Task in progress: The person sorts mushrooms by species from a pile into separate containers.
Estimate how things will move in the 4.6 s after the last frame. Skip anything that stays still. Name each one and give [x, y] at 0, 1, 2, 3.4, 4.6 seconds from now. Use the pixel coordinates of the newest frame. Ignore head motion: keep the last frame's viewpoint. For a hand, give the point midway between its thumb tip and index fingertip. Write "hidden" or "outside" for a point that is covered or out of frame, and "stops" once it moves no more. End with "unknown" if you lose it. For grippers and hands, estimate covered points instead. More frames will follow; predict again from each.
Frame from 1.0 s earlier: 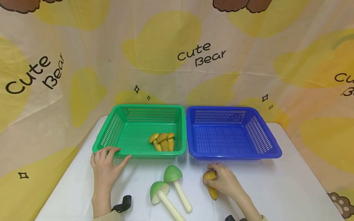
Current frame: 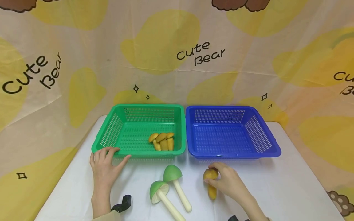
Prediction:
yellow-brown toy mushroom: [211, 182] [202, 164] [175, 141] stops
right hand: [205, 175] [196, 158] [168, 134] [167, 134] [174, 130]

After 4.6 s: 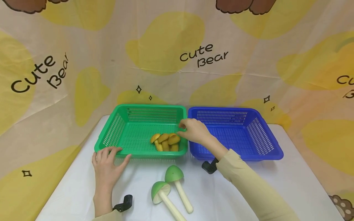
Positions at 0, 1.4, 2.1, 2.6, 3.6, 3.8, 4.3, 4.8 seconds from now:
green-capped toy mushroom with white stem: [178, 185] [178, 185] [178, 185] [178, 185] [180, 185] [180, 185] [182, 183] [192, 178]
left hand: [123, 154] [150, 155] [184, 182] [188, 194] [184, 197] [184, 198] [188, 195] [199, 189]
right hand: [176, 131] [211, 147] [233, 155] [242, 156] [250, 157] stops

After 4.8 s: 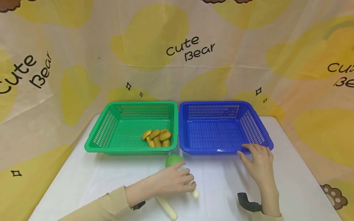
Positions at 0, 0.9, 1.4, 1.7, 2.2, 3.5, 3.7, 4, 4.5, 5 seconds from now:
green-capped toy mushroom with white stem: [181, 174] [196, 161] [201, 148] [203, 136] [205, 131] [216, 134] [220, 134] [208, 133] stops
left hand: [188, 184] [203, 171] [207, 160] [206, 148] [206, 140] [207, 142] [208, 142] [207, 143] [195, 156] [184, 174]

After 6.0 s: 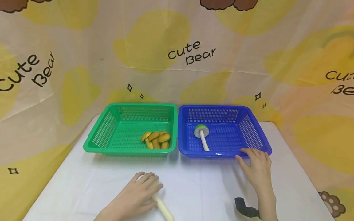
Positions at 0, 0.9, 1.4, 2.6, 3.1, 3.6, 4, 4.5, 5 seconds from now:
green-capped toy mushroom with white stem: [156, 198] [156, 197] [162, 188] [189, 167] [196, 153] [200, 139] [204, 135] [201, 137] [201, 140]
left hand: [157, 195] [151, 194] [156, 188] [181, 168] [187, 153] [191, 139] [193, 134] [193, 137] [192, 137]

